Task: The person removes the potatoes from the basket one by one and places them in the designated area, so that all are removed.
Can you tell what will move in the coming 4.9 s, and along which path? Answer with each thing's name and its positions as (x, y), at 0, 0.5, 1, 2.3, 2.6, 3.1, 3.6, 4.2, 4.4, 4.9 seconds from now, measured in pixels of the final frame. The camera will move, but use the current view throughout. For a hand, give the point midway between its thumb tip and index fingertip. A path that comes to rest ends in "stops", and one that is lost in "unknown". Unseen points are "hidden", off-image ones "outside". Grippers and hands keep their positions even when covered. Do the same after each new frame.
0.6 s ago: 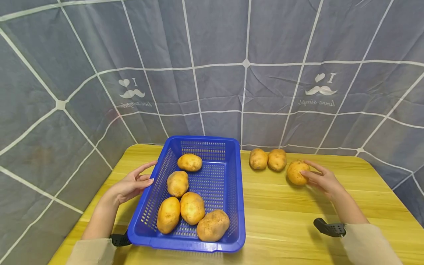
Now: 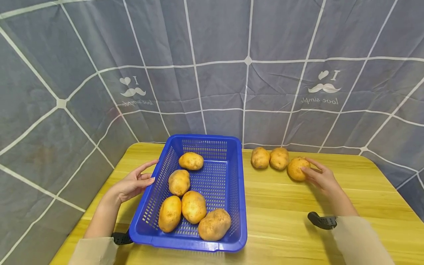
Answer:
right hand: (303, 164) (303, 158) (300, 154) (307, 153) (309, 153) (302, 151) (281, 154) (258, 155) (249, 153) (229, 148)

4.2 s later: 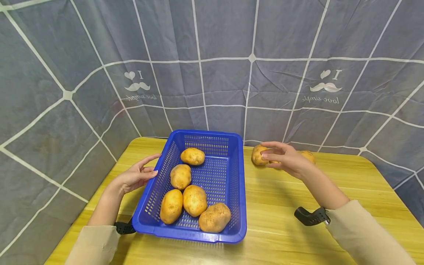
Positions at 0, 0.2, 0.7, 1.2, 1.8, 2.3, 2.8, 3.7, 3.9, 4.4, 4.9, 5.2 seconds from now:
right hand: (260, 151) (251, 149) (231, 144) (214, 141) (201, 146) (194, 147) (192, 150) (189, 152) (189, 152) (188, 152) (188, 148) (189, 146)

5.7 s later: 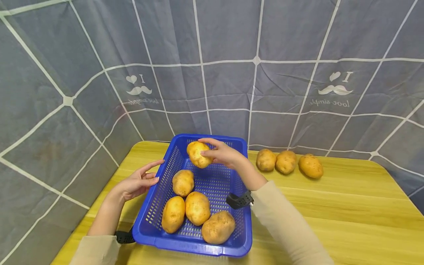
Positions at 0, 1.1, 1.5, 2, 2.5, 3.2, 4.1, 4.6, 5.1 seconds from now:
yellow potato: (199, 155) (221, 156) (233, 160) (248, 163) (263, 167) (270, 175) (269, 183) stops
right hand: (197, 147) (220, 150) (232, 152) (248, 155) (262, 160) (270, 169) (269, 176) stops

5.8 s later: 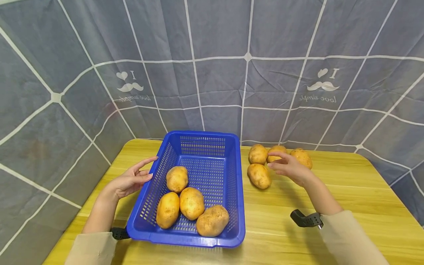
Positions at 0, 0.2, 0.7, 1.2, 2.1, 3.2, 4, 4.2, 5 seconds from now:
right hand: (267, 160) (264, 155) (241, 147) (218, 146) (188, 160) (176, 170) (174, 172) stops

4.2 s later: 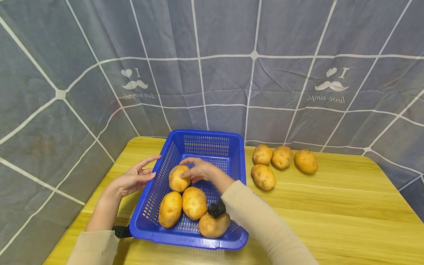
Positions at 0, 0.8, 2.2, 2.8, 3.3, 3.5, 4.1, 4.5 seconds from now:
yellow potato: (180, 178) (179, 178) (185, 168) (195, 164) (207, 160) (214, 159) (238, 162) (251, 164)
left hand: (155, 167) (155, 167) (155, 167) (156, 165) (157, 163) (158, 162) (159, 156) (160, 157)
right hand: (177, 171) (175, 169) (183, 159) (195, 154) (207, 151) (214, 149) (239, 153) (252, 156)

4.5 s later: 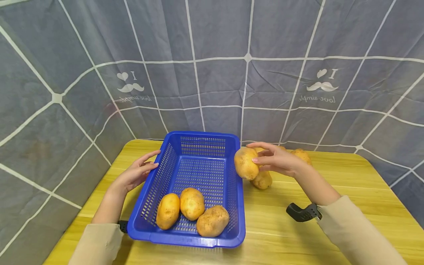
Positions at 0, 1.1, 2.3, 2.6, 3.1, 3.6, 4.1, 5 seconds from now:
yellow potato: (246, 163) (283, 178) (285, 181) (285, 178) stops
right hand: (248, 156) (284, 170) (288, 175) (286, 172) (283, 171) (287, 169) (284, 154) (235, 148)

